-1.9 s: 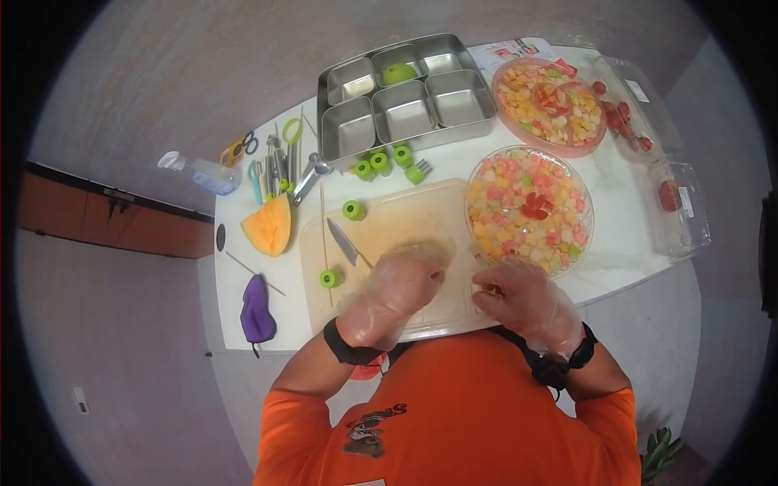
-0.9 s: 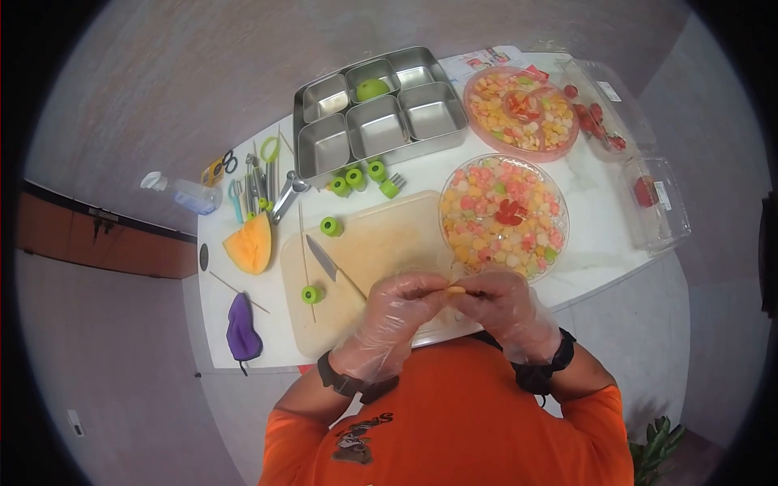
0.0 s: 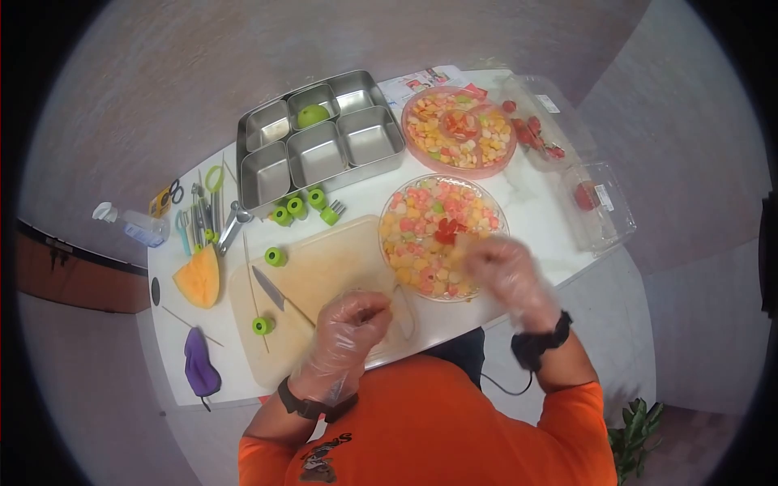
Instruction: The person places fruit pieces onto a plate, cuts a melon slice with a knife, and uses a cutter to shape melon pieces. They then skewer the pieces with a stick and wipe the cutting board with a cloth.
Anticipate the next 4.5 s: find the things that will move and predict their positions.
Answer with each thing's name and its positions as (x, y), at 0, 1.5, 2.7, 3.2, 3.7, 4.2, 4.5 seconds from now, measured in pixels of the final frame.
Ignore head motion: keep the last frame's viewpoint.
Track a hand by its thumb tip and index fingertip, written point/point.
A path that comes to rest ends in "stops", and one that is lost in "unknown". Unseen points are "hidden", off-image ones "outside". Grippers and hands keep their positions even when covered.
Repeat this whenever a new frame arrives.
left hand: (390, 317)/(388, 306) (317, 320)/(313, 298) (355, 371)/(358, 360) (362, 358)/(366, 352) (382, 356)/(381, 345) (283, 348)/(266, 335) (272, 337)/(264, 318)
right hand: (465, 268)/(465, 271) (517, 234)/(526, 251) (425, 339)/(436, 341) (390, 368)/(391, 361) (488, 263)/(489, 259) (510, 214)/(514, 223) (523, 229)/(521, 246)

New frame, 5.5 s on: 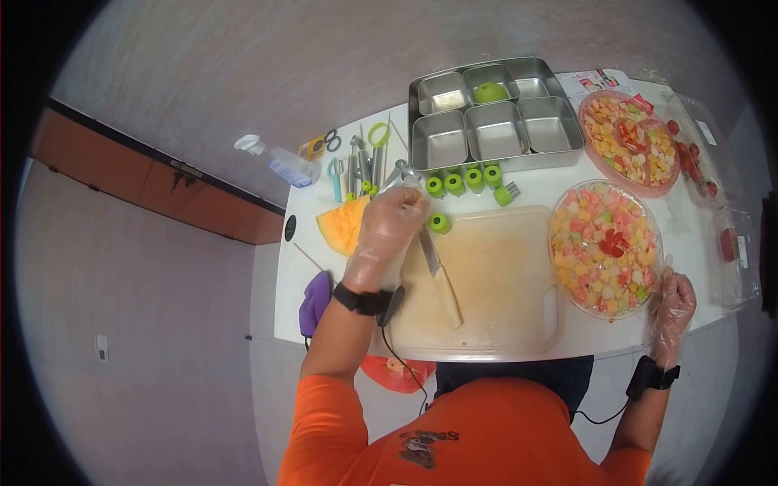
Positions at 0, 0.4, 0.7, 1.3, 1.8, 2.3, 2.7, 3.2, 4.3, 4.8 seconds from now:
green fruit cutter: (440, 222) (415, 199) (424, 188) stops
knife with pale handle: (439, 272) (439, 272) (439, 272) (439, 272) (418, 274) (460, 295) (483, 304) (486, 303) (481, 304) (488, 301)
purple cloth: (315, 303) (315, 303) (315, 303) (323, 303) (322, 302) (381, 307) (363, 305) hidden hidden (380, 298)
wooden skewer: (403, 254) (403, 254) (403, 254) (403, 254) (403, 254) (403, 254) (407, 236) (411, 215) (402, 192) (384, 224)
left hand: (426, 207)/(420, 199) (430, 208)/(417, 191) (433, 199)/(421, 183) (328, 310)/(317, 290) (323, 313)/(315, 296) (395, 318)/(377, 293) (427, 295)/(433, 283) (396, 249)/(400, 235) (386, 219)/(384, 213) (384, 325)/(381, 305)
right hand: (667, 271)/(665, 290) (667, 271)/(664, 288) (667, 271)/(664, 287) (646, 306)/(643, 312) (444, 313)/(439, 275) (500, 337)/(499, 313) (523, 358)/(526, 352) (526, 350)/(525, 341) (520, 350)/(524, 337) (533, 342)/(536, 332)

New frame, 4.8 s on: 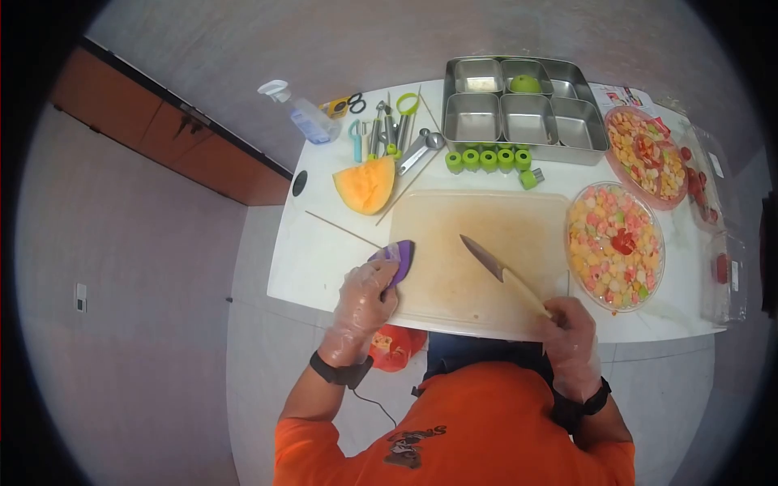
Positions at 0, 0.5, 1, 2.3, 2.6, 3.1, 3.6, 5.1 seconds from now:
knife with pale handle: (506, 275) (540, 290) (538, 313) (563, 272) (561, 264) (559, 266) (560, 266) (563, 255)
purple cloth: (395, 260) (494, 196) (506, 221) (504, 202) (524, 241) (437, 269) (470, 256) (496, 242)
beige cutting board: (478, 260) (478, 260) (478, 260) (478, 260) (478, 260) (478, 260) (465, 275) (475, 254)
left hand: (396, 288)/(396, 266) (491, 220)/(505, 206) (492, 241)/(514, 232) (491, 216)/(508, 207) (506, 260)/(519, 257) (420, 261)/(432, 264) (447, 257)/(466, 253) (481, 248)/(493, 246)
right hand: (545, 320)/(548, 310) (581, 335)/(586, 330) (568, 358)/(570, 339) (562, 329)/(576, 334) (559, 318)/(574, 327) (562, 321)/(570, 326) (562, 316)/(575, 325) (512, 321)/(513, 315)

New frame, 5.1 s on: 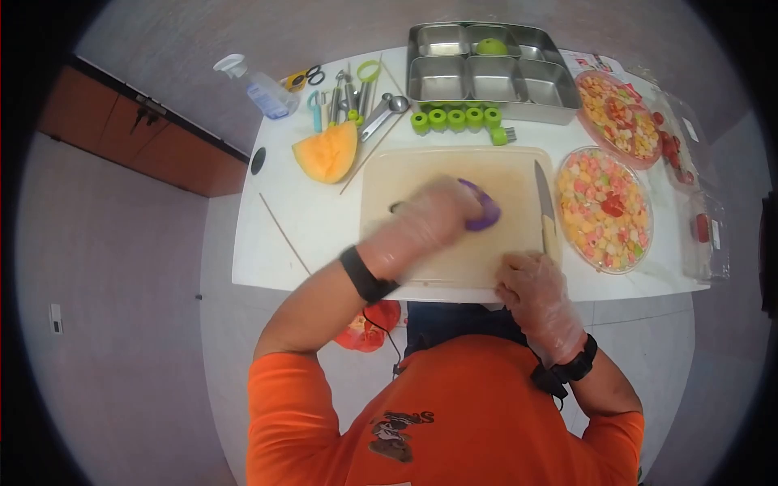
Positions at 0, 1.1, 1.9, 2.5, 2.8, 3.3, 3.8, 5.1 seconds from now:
purple cloth: (478, 207) (402, 318) (230, 266) (447, 242) stops
wooden skewer: (368, 156) (368, 156) (368, 156) (368, 156) (368, 156) (368, 156) (368, 156) (352, 195)
wooden skewer: (284, 233) (284, 233) (284, 233) (284, 233) (270, 232) (304, 121) (317, 99) (316, 116)
left hand: (463, 214)/(476, 211) (367, 316)/(386, 306) (229, 283)/(235, 264) (377, 239)/(360, 215) (297, 264)/(298, 254) (292, 167)/(299, 161) (313, 129)/(315, 128) (318, 244)/(320, 235)
right hand: (506, 289)/(507, 282) (501, 289)/(507, 283) (508, 289)/(509, 281) (514, 299)/(519, 292) (515, 296)/(519, 290) (516, 290)/(520, 287) (514, 287)/(516, 282) (519, 296)/(524, 292)

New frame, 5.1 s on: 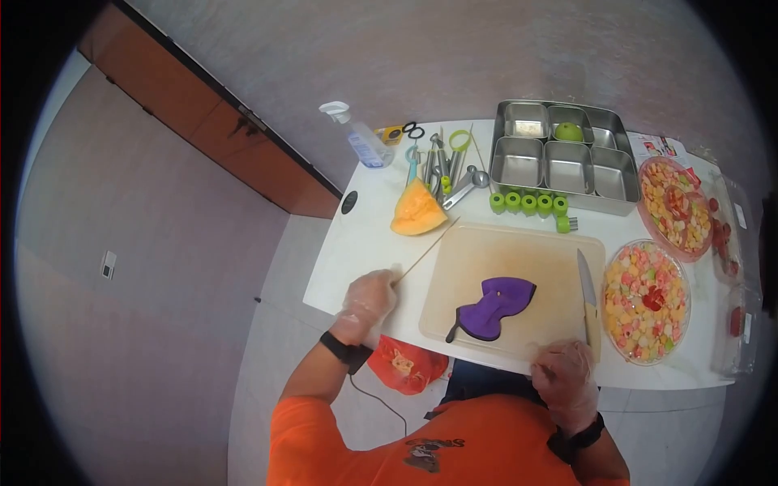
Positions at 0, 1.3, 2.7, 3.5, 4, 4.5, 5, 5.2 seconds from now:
green fruit cutter: (565, 225) (565, 225) (565, 225) (565, 225) (574, 227) (582, 230) (580, 225) (579, 223)
metal melon scoop: (466, 187) (466, 187) (482, 142) (475, 162) stops
light blue peeler: (412, 163) (412, 163) (427, 140) (432, 147) stops
green-handled metal carving tools: (444, 164) (455, 165) (470, 128) (465, 145) stops
left hand: (389, 285)/(393, 278) (448, 165)/(428, 175) (490, 149)/(461, 151) (509, 209)/(500, 193) (562, 228)/(565, 224) (576, 224)/(574, 219) (587, 201)/(579, 200) (590, 194)/(585, 193)

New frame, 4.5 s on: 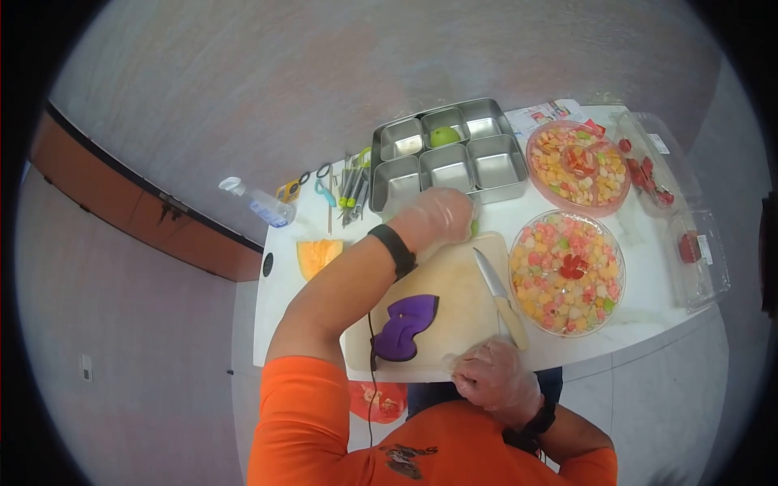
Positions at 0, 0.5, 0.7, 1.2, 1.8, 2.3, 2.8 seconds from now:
orange melon wedge: (317, 258) (317, 258) (317, 258) (317, 258) (336, 255) (311, 242) (394, 183)
left hand: (463, 225)/(462, 220) (467, 200)/(461, 200) (463, 193)/(460, 193) (417, 348)/(410, 316) (308, 252)/(298, 247) (294, 237)/(302, 231) (369, 177)/(367, 178)
right hand: (462, 374)/(464, 373) (464, 370)/(469, 372) (463, 369)/(468, 371) (457, 372)/(458, 372) (355, 292)/(366, 260) (315, 236)/(331, 211) (414, 181)/(407, 176)

